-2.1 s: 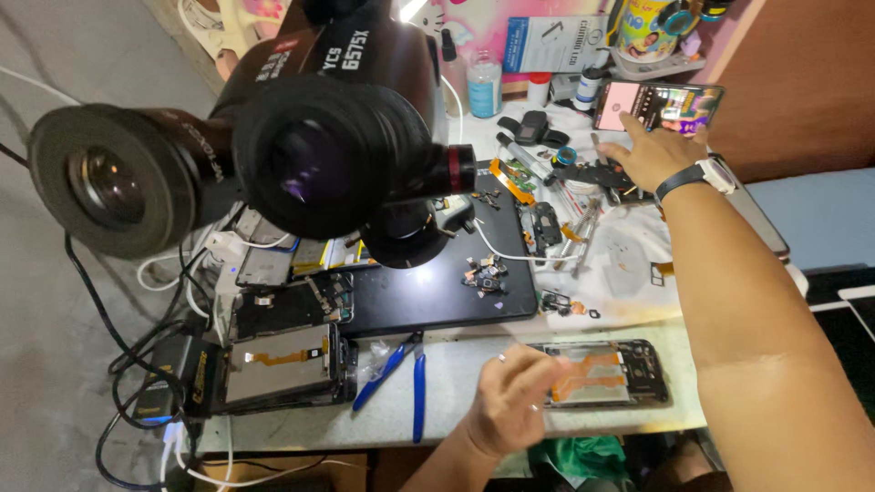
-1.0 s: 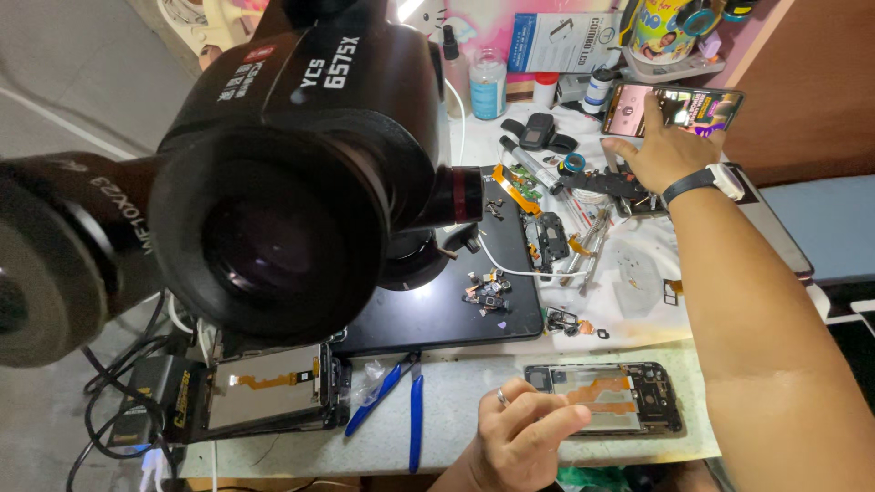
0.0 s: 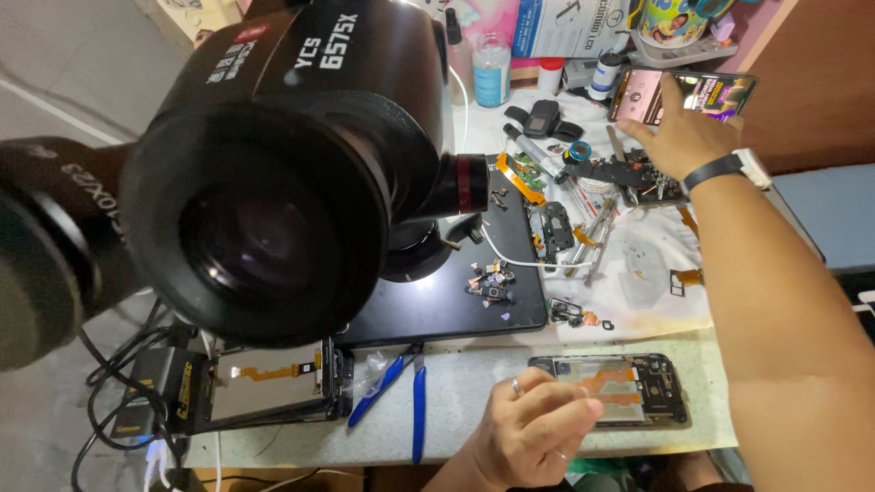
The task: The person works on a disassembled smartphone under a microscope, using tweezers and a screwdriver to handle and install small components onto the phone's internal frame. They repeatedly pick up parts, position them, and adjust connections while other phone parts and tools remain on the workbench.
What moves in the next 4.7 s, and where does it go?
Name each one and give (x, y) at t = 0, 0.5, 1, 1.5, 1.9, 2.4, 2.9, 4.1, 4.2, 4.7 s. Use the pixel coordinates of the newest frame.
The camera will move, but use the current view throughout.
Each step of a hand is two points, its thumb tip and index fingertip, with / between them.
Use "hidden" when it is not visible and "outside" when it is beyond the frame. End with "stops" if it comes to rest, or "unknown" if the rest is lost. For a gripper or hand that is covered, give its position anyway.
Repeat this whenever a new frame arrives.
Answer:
silver precision screwdriver with red cap: hidden hidden hidden hidden hidden (500, 401) (526, 376) (557, 403) (559, 408) (550, 417)
left hand: (587, 415)/(594, 406) (573, 408)/(584, 405) (569, 415)/(568, 406) (554, 424)/(574, 410) (551, 424)/(566, 407) (508, 394)/(489, 368) (531, 371)/(490, 327) (570, 405)/(538, 364) (572, 406)/(544, 367) (556, 411)/(514, 368)
right hand: (624, 126)/(674, 72) (667, 137)/(717, 77) (605, 413)/(599, 375) (564, 460)/(559, 438) (570, 462)/(554, 431) (566, 447)/(557, 427) (589, 412)/(574, 396) (587, 429)/(586, 419) (588, 428)/(589, 421) (612, 405)/(610, 405)

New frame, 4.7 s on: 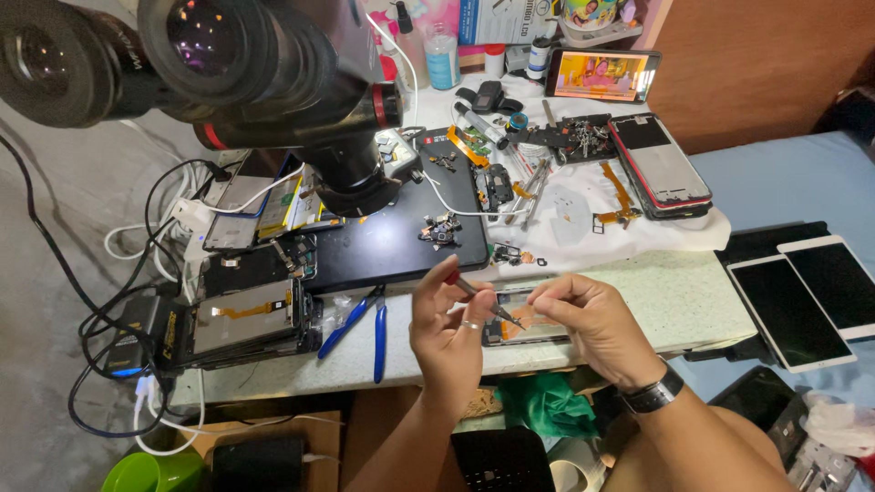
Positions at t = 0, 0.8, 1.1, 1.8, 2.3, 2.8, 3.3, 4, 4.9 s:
silver precision screwdriver with red cap: (483, 299) (494, 309) (508, 319) hidden hidden hidden hidden hidden hidden
left hand: (488, 295)/(452, 261) (503, 316)/(461, 291) (520, 320)/(503, 316) (481, 288)/(455, 265) (478, 272)/(468, 247) (480, 269)/(468, 245) (482, 268)/(474, 242) (490, 262)/(488, 237) (493, 272)/(498, 249)
right hand: (543, 302)/(542, 305) (549, 301)/(529, 307) (548, 299)/(526, 304) (529, 299)/(518, 298) (501, 351)/(491, 316) stops

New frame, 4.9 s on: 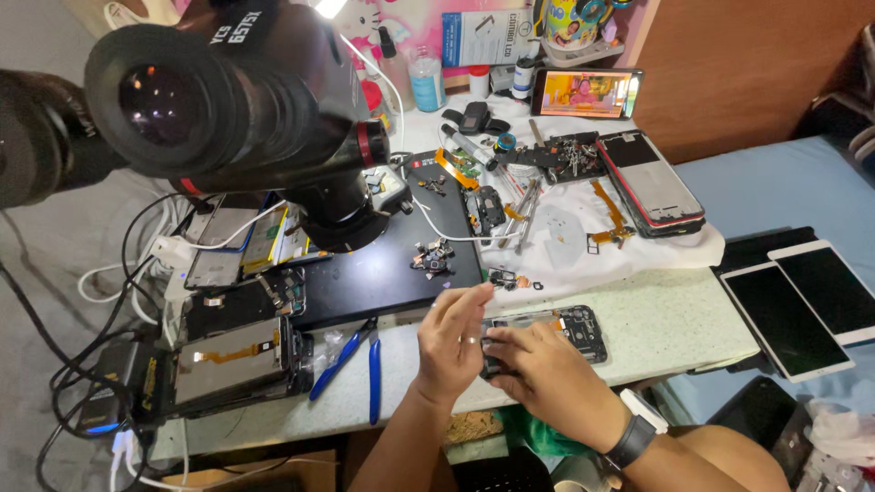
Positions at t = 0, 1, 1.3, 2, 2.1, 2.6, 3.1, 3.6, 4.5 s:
silver precision screwdriver with red cap: hidden hidden hidden hidden hidden (424, 287) (462, 307) (470, 315) (442, 320)
left hand: (483, 306)/(487, 284) (475, 301)/(469, 277) (478, 306)/(479, 283) (474, 302)/(470, 276) (476, 304)/(479, 278) (427, 288)/(385, 261) (462, 297)/(417, 272) (481, 310)/(435, 282) (438, 314)/(386, 301)
right hand: (495, 386)/(489, 352) (497, 384)/(487, 354) (495, 384)/(491, 355) (491, 385)/(492, 355) (490, 385)/(493, 353) (511, 347)/(505, 334) (517, 342)/(514, 323) (520, 344)/(518, 328) (537, 327)/(530, 324)

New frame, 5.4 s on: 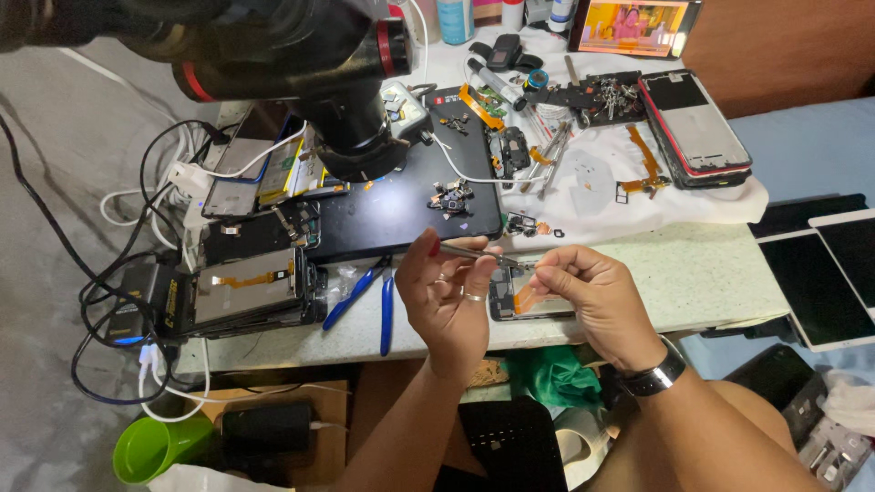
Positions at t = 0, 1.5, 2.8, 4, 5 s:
silver precision screwdriver with red cap: (477, 256) (510, 288) hidden hidden hidden
left hand: (490, 266)/(432, 235) (517, 299)/(505, 266) (536, 298)/(531, 275) (534, 302)/(534, 286) (528, 306)/(532, 285)
right hand: (547, 271)/(540, 269) (528, 315)/(518, 307) (532, 321)/(530, 310) (534, 315)/(529, 311) (530, 319)/(523, 306)

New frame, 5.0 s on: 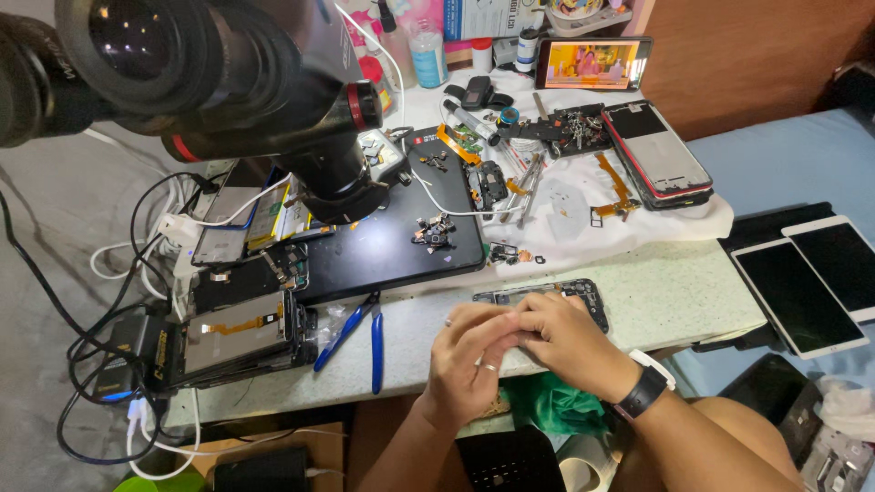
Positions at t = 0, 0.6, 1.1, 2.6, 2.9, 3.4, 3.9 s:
left hand: (510, 334)/(511, 314) (511, 337)/(519, 317) (502, 338)/(511, 311) (511, 333)/(517, 313) (509, 333)/(521, 313) (502, 339)/(515, 313) (445, 274)/(410, 265)
right hand: (516, 346)/(509, 333) (519, 339)/(514, 333) (517, 340)/(509, 333) (514, 345)/(512, 331) (514, 348)/(512, 333) (516, 344)/(518, 336) (529, 309)/(518, 293)

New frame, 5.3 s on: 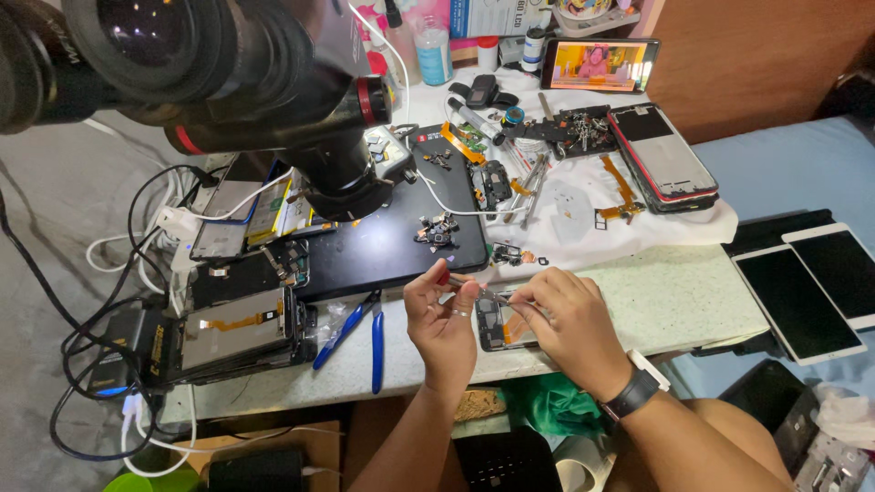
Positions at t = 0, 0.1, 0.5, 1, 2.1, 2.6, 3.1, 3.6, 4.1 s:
silver precision screwdriver with red cap: (477, 288) (476, 289) (472, 289) (456, 287) stops
left hand: (475, 288)/(443, 266) (472, 287)/(441, 266) (468, 285)/(437, 266) (447, 283)/(412, 268) stops
right hand: (516, 308)/(521, 303) (519, 307)/(522, 301) (517, 306)/(523, 301) (546, 277)/(536, 284) (579, 129)/(591, 132) (568, 163)/(569, 165) (507, 298)/(509, 294) (506, 303)/(499, 295) (497, 311)/(501, 303)

